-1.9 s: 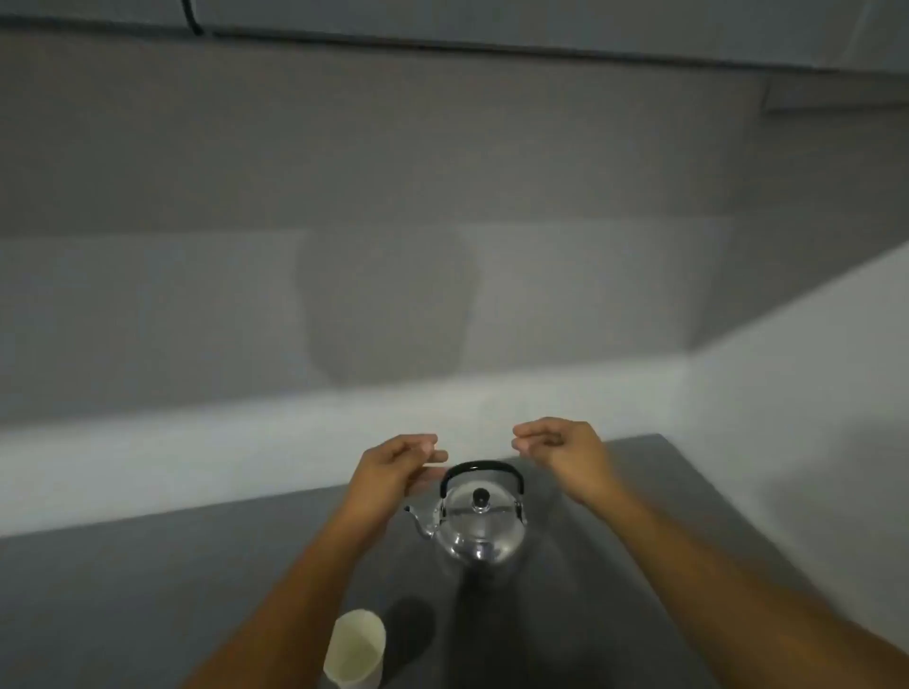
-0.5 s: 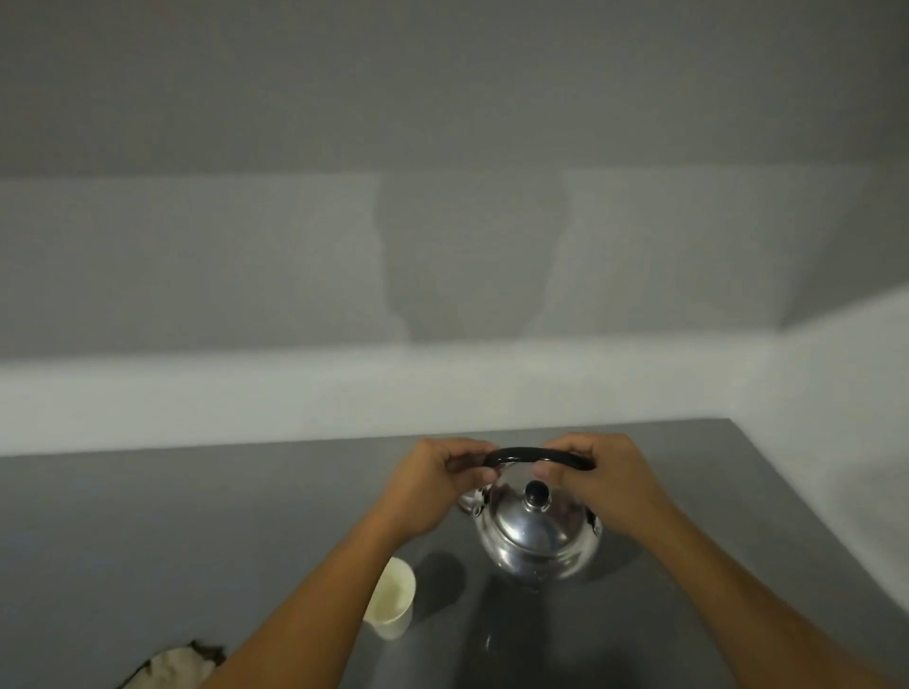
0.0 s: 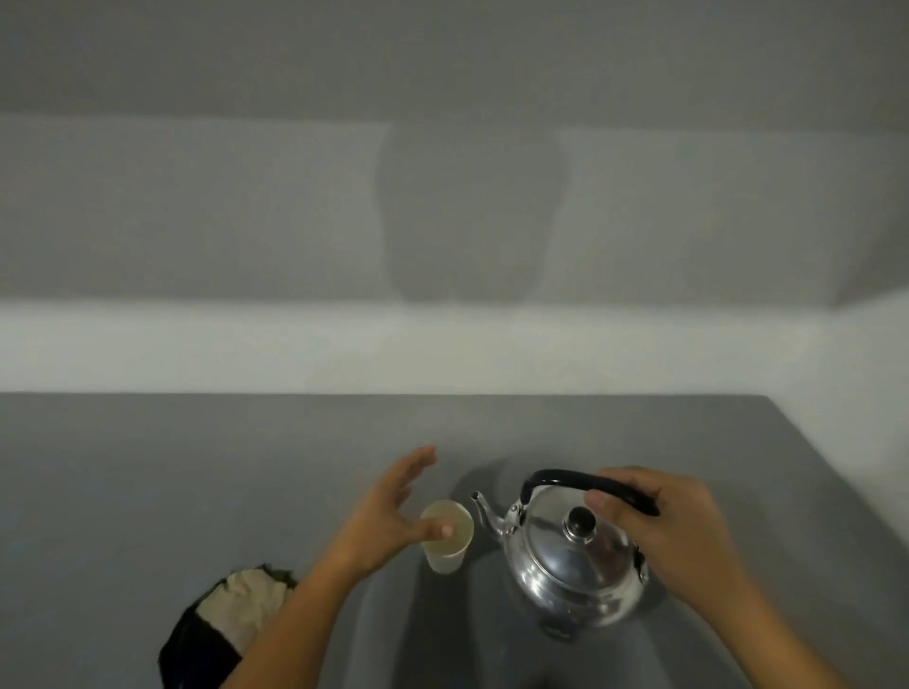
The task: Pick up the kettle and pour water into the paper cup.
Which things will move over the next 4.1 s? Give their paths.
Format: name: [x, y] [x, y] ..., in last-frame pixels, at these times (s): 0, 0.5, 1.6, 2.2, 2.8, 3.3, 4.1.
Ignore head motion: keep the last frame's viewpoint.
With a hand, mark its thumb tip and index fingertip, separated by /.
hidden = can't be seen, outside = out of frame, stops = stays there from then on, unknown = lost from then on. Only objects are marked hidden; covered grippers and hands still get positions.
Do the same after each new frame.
silver kettle with black handle: [574, 560] [573, 580] [574, 543] [581, 539] [582, 535] [583, 536] [587, 554]
left hand: [449, 533]/[431, 456] [457, 574]/[442, 510] stops
right hand: [589, 499]/[584, 486] [568, 528]/[562, 510] [524, 492]/[516, 474] [515, 487]/[512, 482] [510, 482]/[507, 482] [507, 482]/[508, 483] [507, 496]/[511, 496]

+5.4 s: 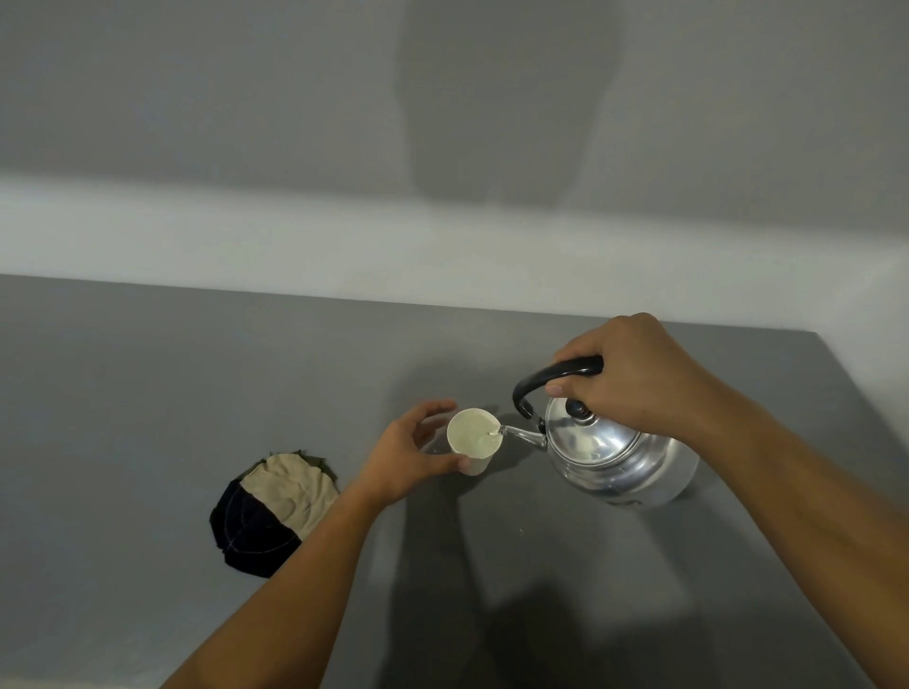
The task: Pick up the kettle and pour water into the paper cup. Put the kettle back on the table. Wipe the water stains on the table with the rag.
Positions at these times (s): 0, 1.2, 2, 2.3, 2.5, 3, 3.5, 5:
silver kettle with black handle: [615, 450] [615, 381] [598, 371] [599, 376] [597, 378] stops
black and beige rag: [271, 511] [271, 511] [271, 511] [271, 511] [271, 511] [271, 511] [275, 511] [386, 540]
left hand: [469, 465]/[455, 410] [589, 340]/[596, 328] [585, 336]/[590, 326] [583, 339]/[592, 327] [580, 342]/[589, 324] [428, 337]/[429, 324] [249, 477]/[253, 466] [351, 525]/[349, 511]
right hand: [548, 387]/[545, 380] [631, 335]/[637, 328] [627, 328]/[629, 321] [623, 331]/[624, 324] [622, 334]/[616, 321] [547, 349]/[547, 327] [327, 491]/[341, 458] [435, 548]/[436, 533]

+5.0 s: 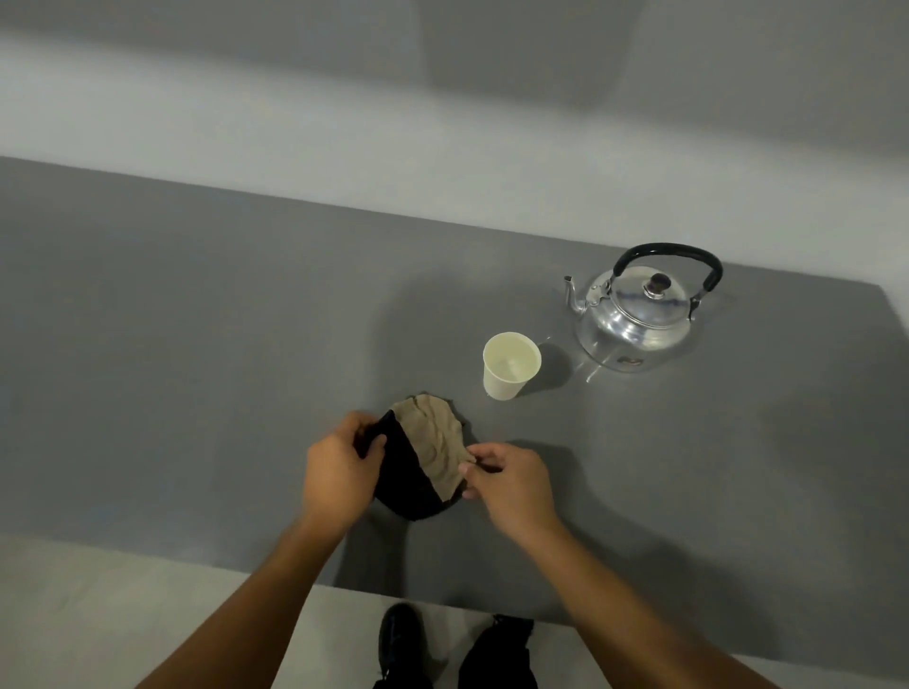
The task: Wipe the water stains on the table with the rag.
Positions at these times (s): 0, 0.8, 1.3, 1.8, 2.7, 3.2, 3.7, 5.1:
black and beige rag: [415, 456] [422, 398] [410, 397] [420, 417] [452, 421] [443, 410] [447, 407] [523, 476]
left hand: [381, 439]/[379, 425] [453, 412]/[445, 378] [437, 414]/[434, 378] [433, 448]/[440, 409] [474, 455]/[477, 416] [466, 437]/[467, 400] [472, 432]/[470, 394] [535, 513]/[547, 471]
right hand: [464, 468]/[465, 453] [546, 456]/[563, 404] [541, 458]/[564, 405] [538, 460]/[563, 408] [539, 460]/[562, 411] [541, 460]/[563, 411] [542, 460]/[562, 410] [620, 465]/[626, 423]

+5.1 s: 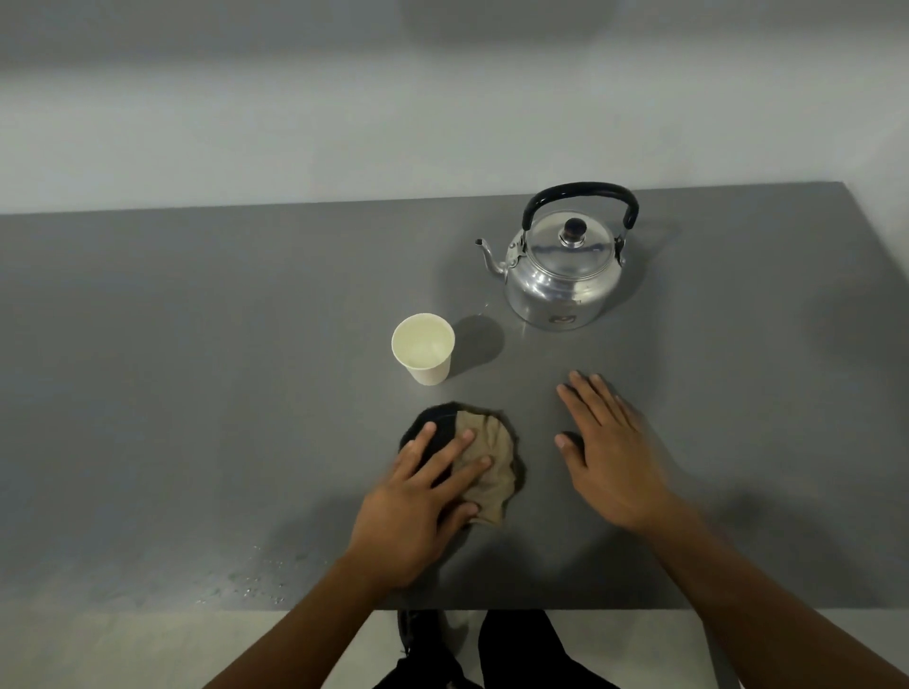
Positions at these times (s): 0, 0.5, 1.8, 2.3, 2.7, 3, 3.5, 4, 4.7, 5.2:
black and beige rag: [459, 462] [492, 442] [501, 434] [523, 390] [515, 390] [541, 381] [514, 376] [522, 414] [490, 444] [415, 450]
left hand: [473, 499]/[482, 452] [505, 478]/[516, 436] [512, 465]/[520, 423] [519, 445]/[527, 410] [379, 450]/[365, 404] [377, 449]/[359, 402] [377, 448]/[359, 401] [365, 450]/[358, 402] [333, 456]/[340, 405] [254, 484]/[245, 437]
right hand: [562, 432]/[567, 385] [564, 436]/[566, 386] [579, 437]/[573, 383] [594, 422]/[588, 374] [482, 415]/[487, 372] [520, 400]/[518, 364] [501, 395]/[492, 363] [503, 431]/[501, 397] [466, 462]/[466, 425] [395, 468]/[391, 432]

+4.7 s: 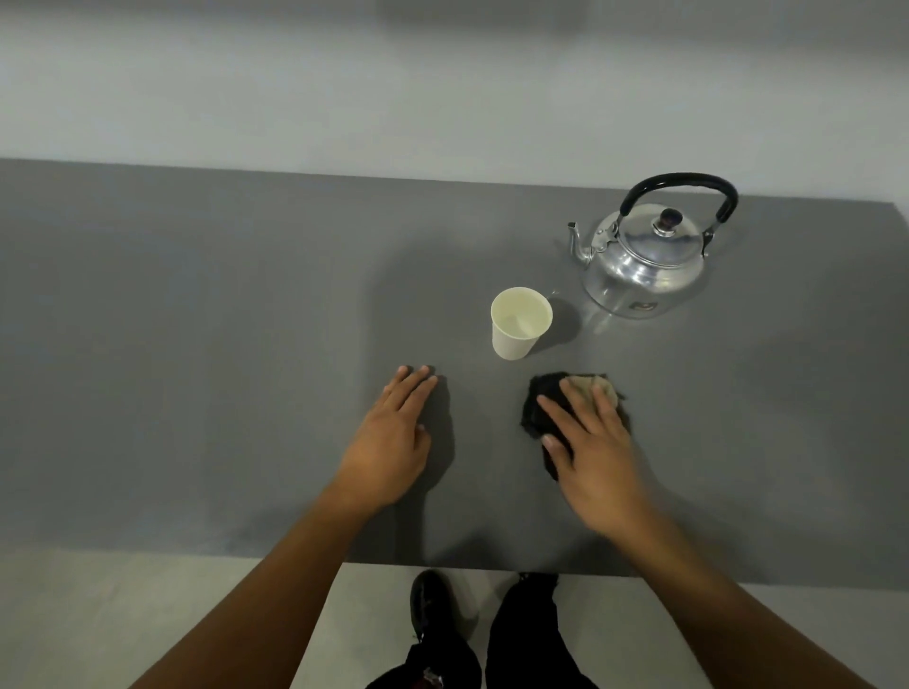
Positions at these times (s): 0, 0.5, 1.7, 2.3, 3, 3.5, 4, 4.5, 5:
black and beige rag: [574, 419] [501, 419] [459, 371] [439, 353] [418, 456] [472, 450] [474, 452] [405, 414] [326, 380]
left hand: [419, 420]/[428, 371] [342, 441]/[332, 395] [344, 440]/[335, 393] [345, 439]/[335, 393] [323, 434]/[312, 382] [400, 443]/[398, 422] [438, 443]/[430, 436] [358, 412]/[357, 405] [269, 386]/[268, 378]
right hand: [550, 434]/[547, 400] [482, 435]/[475, 402] [446, 388]/[438, 358] [427, 367]/[421, 339] [420, 487]/[391, 466] [520, 426]/[526, 400] [497, 450]/[506, 435] [437, 393]/[439, 384] [366, 355]/[355, 344]

